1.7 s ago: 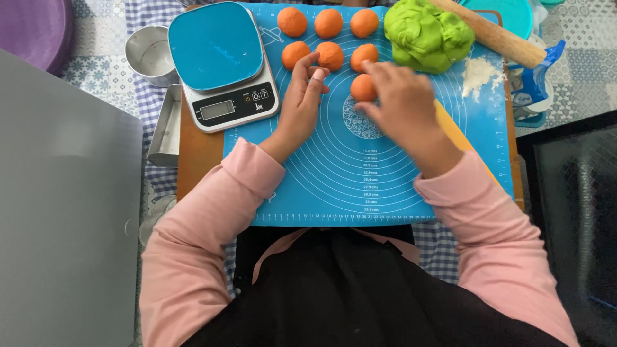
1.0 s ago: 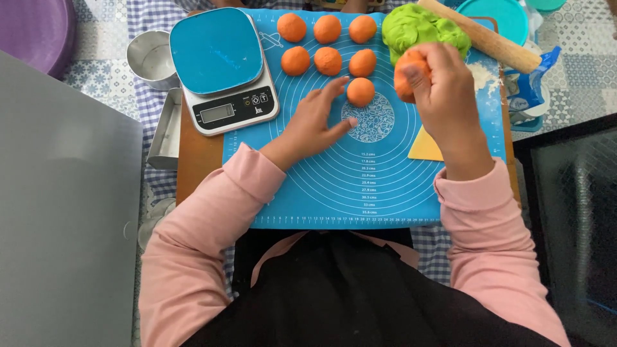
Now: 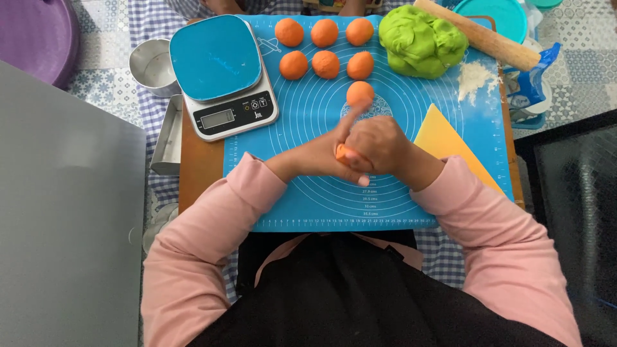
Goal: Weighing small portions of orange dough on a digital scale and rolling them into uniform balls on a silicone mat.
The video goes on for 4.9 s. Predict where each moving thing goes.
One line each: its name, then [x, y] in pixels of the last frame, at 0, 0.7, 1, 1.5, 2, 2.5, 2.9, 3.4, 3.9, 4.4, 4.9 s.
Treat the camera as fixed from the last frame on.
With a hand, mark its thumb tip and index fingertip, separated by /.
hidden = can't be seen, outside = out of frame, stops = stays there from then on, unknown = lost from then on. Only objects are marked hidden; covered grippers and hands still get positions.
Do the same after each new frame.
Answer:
orange dough lump: [347, 155] [349, 158] [346, 171] [356, 170] [366, 168] [376, 166] [395, 166] [404, 152] [349, 126] [341, 127] [335, 138]
left hand: [365, 185]/[365, 103] [363, 173]/[358, 161] [359, 190]/[359, 169] [368, 192]/[363, 175] [375, 188]/[367, 175] [371, 185]/[361, 177] [381, 182]/[350, 179] [374, 160]/[348, 169] [347, 117]/[334, 132] [345, 114]/[333, 135] [346, 116]/[341, 136]
right hand: [340, 158]/[355, 151] [345, 159]/[352, 150] [344, 186]/[348, 166] [338, 209]/[329, 183] [350, 207]/[360, 185] [416, 88]/[398, 136] [419, 92]/[407, 145] [417, 74]/[417, 130] [332, 145]/[329, 104] [333, 131]/[344, 123] [339, 126]/[351, 131]

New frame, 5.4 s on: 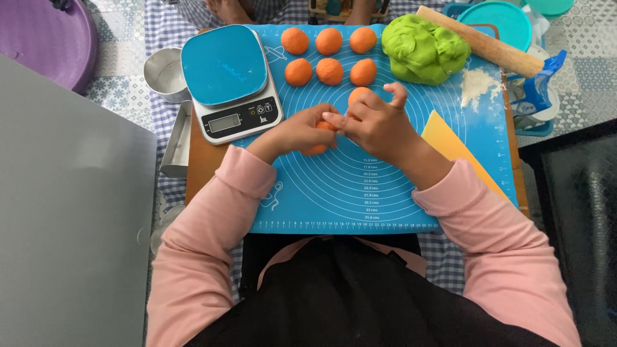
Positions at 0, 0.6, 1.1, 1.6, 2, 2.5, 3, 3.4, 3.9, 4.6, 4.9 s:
orange dough lump: [325, 133] [333, 138] [353, 136] [390, 107] [381, 117] [379, 138] [361, 103] [314, 88] [222, 49] [203, 49] [203, 49]
orange dough piece with a pointed tip: hidden hidden hidden [334, 127] [345, 155] [327, 155] stops
left hand: [327, 136]/[341, 123] [342, 125]/[340, 143] [332, 135]/[327, 152] [346, 133]/[333, 142] [352, 157]/[366, 128] [347, 133]/[351, 135] [363, 128]/[344, 98] [321, 93]/[308, 75] [234, 58]/[208, 43] [148, 30]/[162, 28] [157, 28]/[175, 31]
right hand: [336, 117]/[344, 122] [338, 123]/[350, 130] [351, 126]/[349, 142] [432, 71]/[384, 96] [384, 90]/[383, 64] [415, 108]/[376, 128] [371, 183]/[399, 92] [332, 158]/[371, 96] [333, 134]/[357, 81] [333, 131]/[349, 82] [322, 156]/[316, 118]

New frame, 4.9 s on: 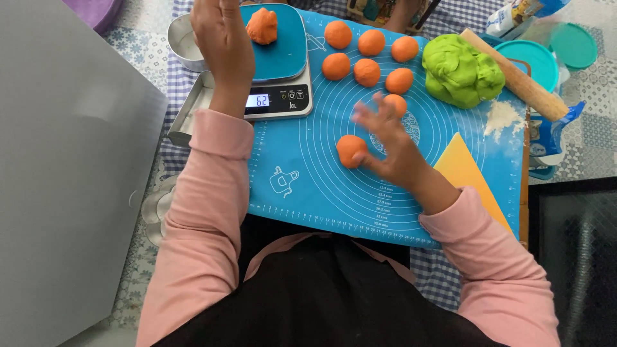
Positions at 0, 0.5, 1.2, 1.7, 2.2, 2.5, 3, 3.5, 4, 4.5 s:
orange dough lump: [262, 27] [266, 25] [364, 138] [368, 145] [371, 142] [366, 150] [370, 142] [345, 104] [275, 40] hidden
left hand: outside/[238, 4] [274, 33]/[255, 7] [361, 136]/[379, 136] [379, 151]/[375, 158] [384, 136]/[376, 155] [390, 136]/[371, 157] [389, 125]/[380, 147] [367, 91]/[355, 120] [273, 36]/[279, 3] [298, 48]/[288, 5]
right hand: [351, 158]/[354, 119] [345, 178]/[338, 134] [372, 145]/[369, 122] [374, 150]/[373, 139] [396, 136]/[393, 132] [385, 135]/[374, 119] [381, 121]/[388, 119] [389, 121]/[392, 118] [356, 161]/[344, 146] [353, 161]/[339, 145]

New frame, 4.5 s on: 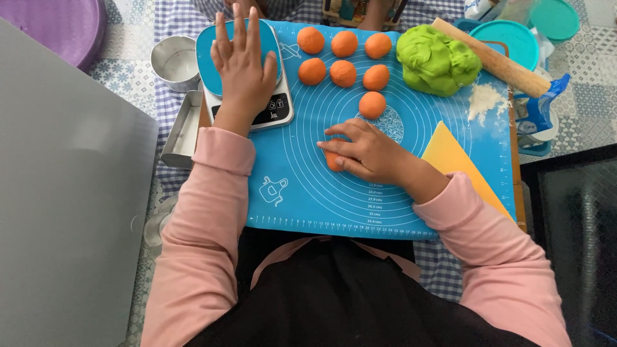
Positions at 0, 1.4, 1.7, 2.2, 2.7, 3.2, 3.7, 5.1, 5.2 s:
orange dough lump: hidden [257, 57] [257, 57] [257, 57] [257, 57] [257, 57] [253, 52] [405, 110] [411, 101]
orange dough piece with a pointed tip: [336, 155] [336, 155] [336, 155] [336, 155] [336, 155] [336, 155] [336, 155] [354, 157] [354, 163]
left hand: [271, 54]/[254, 13] [268, 34]/[228, 5] [261, 34]/[230, 10] [260, 33]/[239, 13] [254, 31]/[238, 18] [247, 28]/[239, 16] [275, 46]/[242, 27] [372, 175]/[364, 146] [364, 180]/[364, 154]
right hand: [335, 160]/[321, 146] [333, 171]/[321, 140] [333, 171]/[321, 143] [333, 170]/[322, 143] [333, 170]/[323, 145] [333, 171]/[323, 144] [334, 171]/[323, 144] [401, 117]/[390, 123] [407, 105]/[391, 113]

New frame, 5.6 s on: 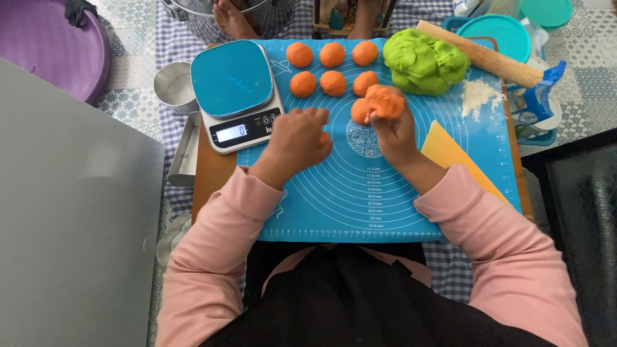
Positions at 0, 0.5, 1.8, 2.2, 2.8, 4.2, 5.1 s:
orange dough lump: [385, 102] [354, 148] hidden hidden [343, 147] [327, 152] [351, 128]
orange dough piece with a pointed tip: [324, 140] [284, 140] stops
left hand: [327, 142]/[320, 124] [360, 181]/[366, 134] [341, 221]/[357, 152] [357, 157]/[354, 143] [358, 192]/[360, 130] [323, 125]/[326, 144] [361, 138]/[352, 130]
right hand: [372, 113]/[372, 113] [338, 154]/[352, 150] [338, 153]/[345, 157] [349, 149]/[345, 161] [330, 166]/[341, 150] [319, 184]/[334, 155] [361, 153]/[347, 102]

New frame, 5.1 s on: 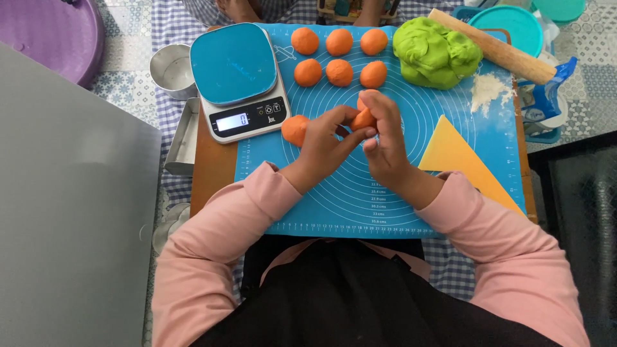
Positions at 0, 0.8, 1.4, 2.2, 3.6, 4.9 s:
orange dough lump: [363, 120] [377, 144] [370, 125] [371, 119] [387, 142] [358, 125]
left hand: [372, 130]/[363, 121] [344, 115]/[358, 118] [367, 136]/[362, 114] [363, 124]/[364, 117] [366, 127]/[367, 132] [369, 133]/[371, 124]
right hand: [374, 146]/[361, 92] [347, 138]/[377, 152] [371, 185]/[388, 96] [370, 146]/[367, 97] [380, 169]/[393, 147] [350, 158]/[385, 113]

